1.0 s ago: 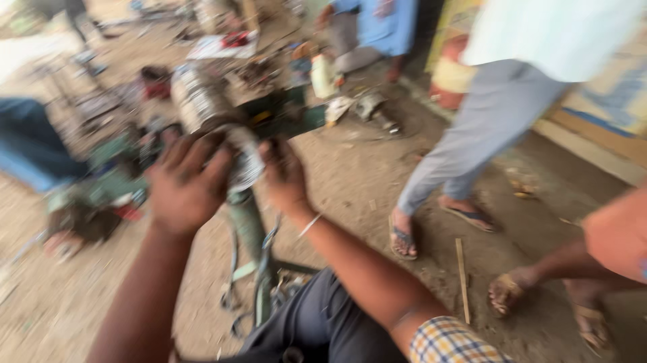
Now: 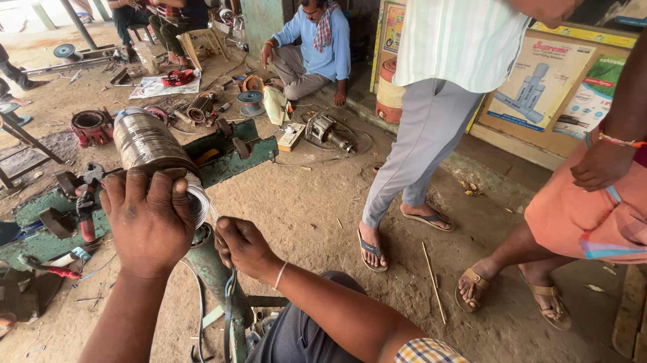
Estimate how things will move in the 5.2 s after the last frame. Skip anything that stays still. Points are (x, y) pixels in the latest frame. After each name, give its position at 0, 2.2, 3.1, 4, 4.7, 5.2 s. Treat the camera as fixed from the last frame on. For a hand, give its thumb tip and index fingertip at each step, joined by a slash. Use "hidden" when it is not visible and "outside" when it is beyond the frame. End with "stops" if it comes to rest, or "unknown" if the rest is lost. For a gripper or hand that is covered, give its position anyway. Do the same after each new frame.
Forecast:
grey cable spliced to white lead wires: (231, 282) (268, 280) (271, 289) (271, 282) (264, 279) (279, 279)
right hand: (218, 217)/(222, 241) (270, 277)/(267, 274) (277, 279)/(271, 267) (283, 266)/(270, 261) (277, 257)/(270, 253) (280, 252)/(272, 251)

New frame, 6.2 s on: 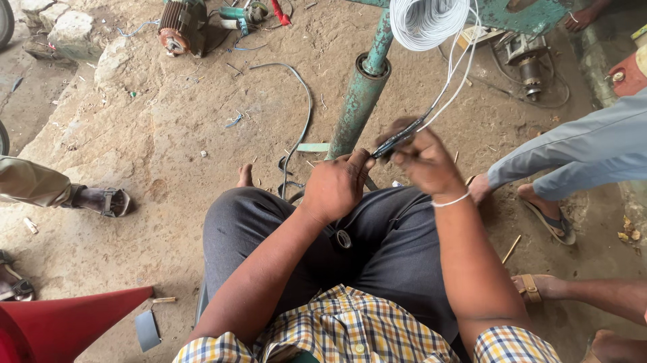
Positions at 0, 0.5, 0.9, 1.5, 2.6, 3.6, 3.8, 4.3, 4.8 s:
black electrical tape roll: (344, 239) (344, 239) (344, 239) (373, 148) (368, 172) (365, 171) (370, 179) (368, 172) (368, 165)
left hand: (374, 163)/(366, 161) (365, 173)/(365, 159) (364, 162)/(367, 149) (362, 167)/(353, 128) (362, 163)/(365, 150) (361, 171)/(357, 169) (359, 168)/(359, 164) (360, 172)/(360, 166) (365, 177)/(362, 172)
right hand: (396, 151)/(392, 130) (409, 144)/(409, 134) (367, 246)/(372, 221) (378, 166)/(380, 148) (384, 187)/(380, 147) (375, 186)/(369, 154) (386, 191)/(381, 152) (378, 187)/(373, 157) (366, 176)/(370, 149)

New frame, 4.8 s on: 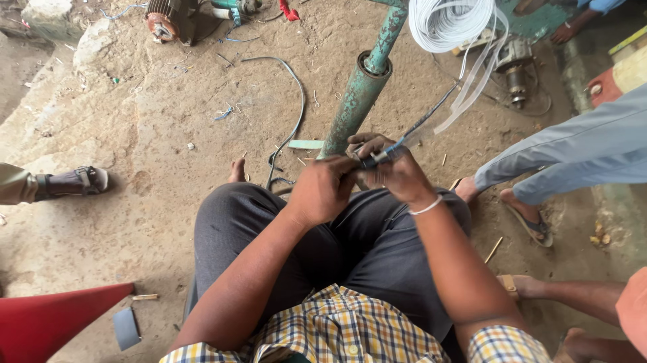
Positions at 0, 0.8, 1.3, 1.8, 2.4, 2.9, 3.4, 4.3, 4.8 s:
grey cable spliced to white lead wires: (376, 157) (373, 157) (383, 173) (374, 164) (376, 155) (379, 159) (375, 163) (372, 158) (383, 160)
black electrical tape roll: (368, 163) (372, 174) (368, 162) (379, 179) (355, 146) (360, 148) (360, 155) (366, 169) (369, 163)
right hand: (361, 174)/(366, 148) (374, 189)/(369, 155) (372, 182)/(370, 153) (381, 198)/(375, 160) (384, 158)/(380, 146) (385, 156)/(386, 146) (379, 173)/(376, 150) (368, 183)/(365, 160) (363, 157)/(371, 142)

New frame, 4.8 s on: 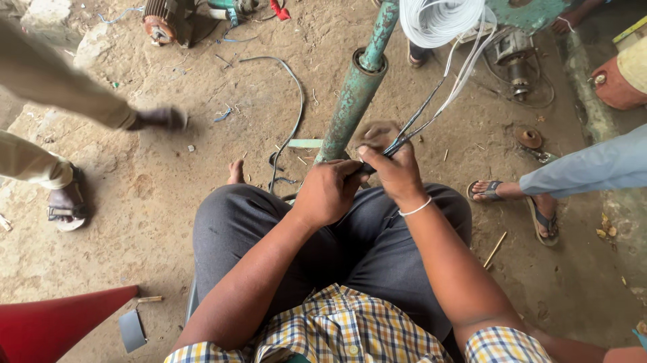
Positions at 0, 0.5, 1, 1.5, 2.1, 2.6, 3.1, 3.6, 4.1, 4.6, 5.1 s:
grey cable spliced to white lead wires: (382, 157) (380, 156) (368, 154) (367, 155) (370, 155) (384, 151) (386, 147) (385, 145) (390, 146) (383, 146) (373, 140)
black electrical tape roll: (368, 161) (363, 152) (369, 177) (365, 171) (366, 166) (358, 149) (366, 141) (376, 164) (367, 137) (361, 146) (379, 159)
left hand: (363, 177)/(361, 171) (362, 172)/(360, 165) (355, 168)/(352, 164) (356, 168)/(352, 166) (356, 169)/(354, 163) (363, 170)/(359, 164) (368, 170)/(365, 162) (364, 166)/(362, 158) (370, 167)/(363, 159) (363, 166)/(358, 164) (360, 156)/(360, 148)
right hand: (362, 155)/(369, 140) (367, 164)/(374, 138) (379, 188)/(372, 155) (365, 186)/(361, 154) (367, 182)/(362, 155) (362, 162)/(367, 145) (368, 151)/(377, 140) (387, 182)/(380, 137) (367, 153)/(374, 137) (369, 160)/(377, 129) (384, 175)/(379, 138)

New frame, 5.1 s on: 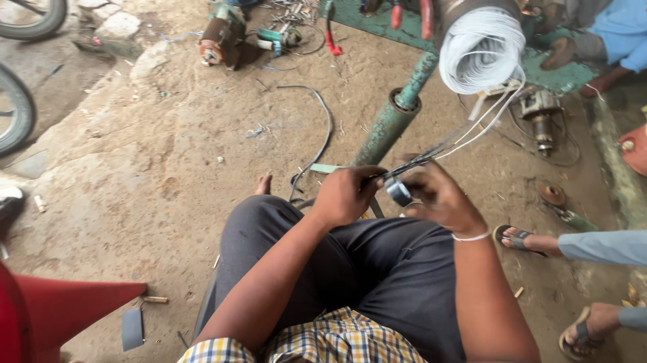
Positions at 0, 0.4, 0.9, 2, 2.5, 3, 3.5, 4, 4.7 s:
grey cable spliced to white lead wires: (394, 172) (412, 176) (416, 172) (414, 185) (413, 184) (409, 179) (401, 183) (402, 172) (403, 167)
black electrical tape roll: (398, 192) (400, 167) hidden (401, 177) (403, 174) (393, 174) (387, 174) (384, 170) (378, 162)
left hand: (381, 186)/(381, 178) (401, 188)/(398, 183) (395, 196)/(396, 188) (402, 201)/(396, 198) (405, 194)/(393, 201) (396, 193)/(390, 187) (393, 195)/(382, 200) (387, 190)/(381, 188) (379, 189)/(375, 189)
right hand: (402, 207)/(400, 172) (396, 182)/(400, 162) (393, 169)/(410, 165) (466, 122)/(440, 137) (477, 118)/(447, 140) (458, 128)/(435, 135) (423, 152)/(412, 143) (376, 172)/(374, 152) (375, 169)/(390, 158)

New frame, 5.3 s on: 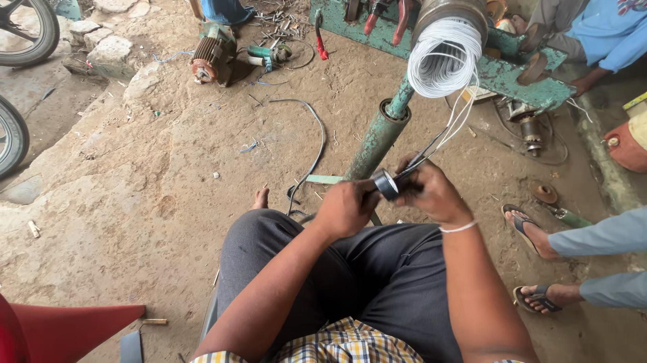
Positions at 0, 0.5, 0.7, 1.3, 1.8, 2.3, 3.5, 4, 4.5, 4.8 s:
grey cable spliced to white lead wires: (401, 173) (385, 174) (399, 177) (400, 174) (384, 173) (384, 175) (401, 168) (386, 173) (387, 172) (411, 167)
black electrical tape roll: (385, 185) (389, 188) (377, 174) (391, 187) (391, 184) (384, 183) (384, 183) (393, 184) (386, 179) (395, 178)
left hand: (380, 195)/(376, 193) (374, 187)/(372, 180) (382, 195)/(378, 193) (383, 190)/(381, 185) (374, 184)/(372, 177) (376, 186)/(372, 184) (377, 189)/(381, 180) (374, 182)/(373, 177) (379, 187)/(378, 179) (390, 190)/(387, 187)
right hand: (392, 200)/(394, 166) (390, 204)/(386, 168) (382, 186)/(390, 164) (401, 201)/(398, 163) (385, 198)/(383, 172) (376, 194)/(376, 171) (392, 199)/(395, 159) (389, 198)/(390, 166) (378, 190)/(378, 169) (407, 197)/(411, 153)

